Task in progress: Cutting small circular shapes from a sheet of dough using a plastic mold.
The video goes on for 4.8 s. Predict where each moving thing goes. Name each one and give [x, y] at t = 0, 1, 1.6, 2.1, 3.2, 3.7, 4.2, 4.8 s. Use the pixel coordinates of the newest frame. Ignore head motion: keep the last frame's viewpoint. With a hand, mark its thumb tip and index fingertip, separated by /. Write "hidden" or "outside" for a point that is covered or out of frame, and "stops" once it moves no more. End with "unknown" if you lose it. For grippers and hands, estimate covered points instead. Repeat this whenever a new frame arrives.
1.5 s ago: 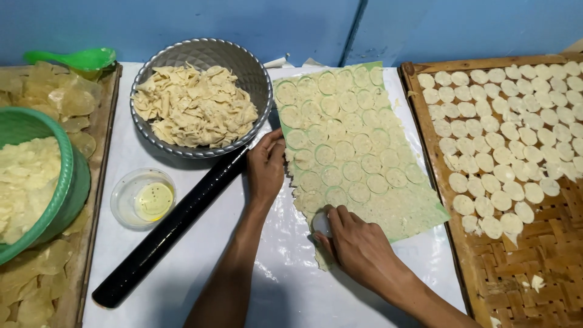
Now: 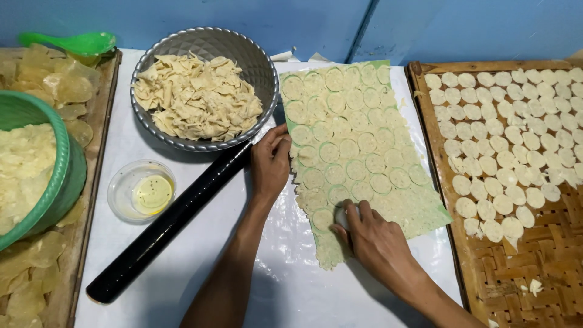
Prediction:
small translucent plastic mold: [342, 218] [367, 211] [365, 209] [367, 208] [386, 203] [386, 207] [385, 207] [409, 211]
dough sheet on green plastic backing: [357, 153] [357, 153] [357, 153] [357, 153] [357, 153] [357, 158] [358, 161] [346, 157]
left hand: [289, 138]/[297, 127] [291, 139]/[297, 124] [289, 139]/[295, 127] [291, 139]/[294, 126] [289, 134]/[289, 127] [286, 135]/[290, 125] [290, 134]/[292, 125] [278, 126]/[280, 117]
right hand: [333, 226]/[346, 212] [363, 219]/[371, 203] [354, 215]/[370, 209] [357, 214]/[372, 207] [374, 208]/[395, 204] [379, 217]/[386, 201] [377, 215]/[387, 201] [406, 222]/[415, 203]

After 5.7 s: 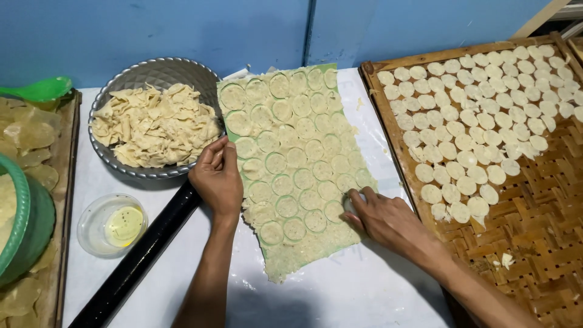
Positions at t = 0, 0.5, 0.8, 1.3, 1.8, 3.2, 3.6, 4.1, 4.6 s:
small translucent plastic mold: [353, 203] [351, 200] [354, 203] [371, 193] [369, 195] [380, 211] [375, 222] [355, 226] [359, 228]
right hand: [344, 214]/[352, 200] [344, 209]/[351, 194] [351, 211]/[353, 196] [366, 203]/[372, 189] [365, 203]/[372, 191] [372, 218]/[384, 209] [371, 231]/[382, 208] [348, 237]/[357, 221] [350, 234]/[363, 223]

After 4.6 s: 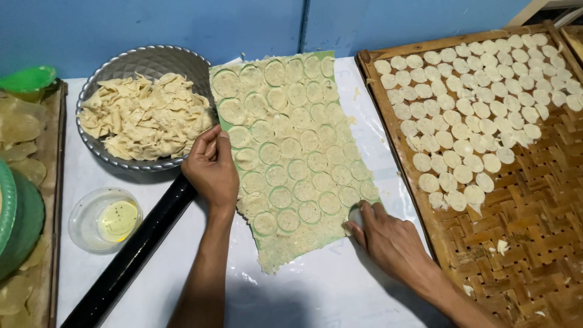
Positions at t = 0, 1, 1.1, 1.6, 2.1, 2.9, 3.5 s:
small translucent plastic mold: [357, 218] [334, 227] [336, 224] [317, 232] [319, 235] [295, 241] [290, 243]
right hand: [348, 225]/[361, 213] [325, 236]/[338, 222] [326, 233]/[339, 220] [307, 241]/[323, 225] [311, 247]/[323, 229] [289, 251]/[300, 231] [281, 252]/[295, 233]

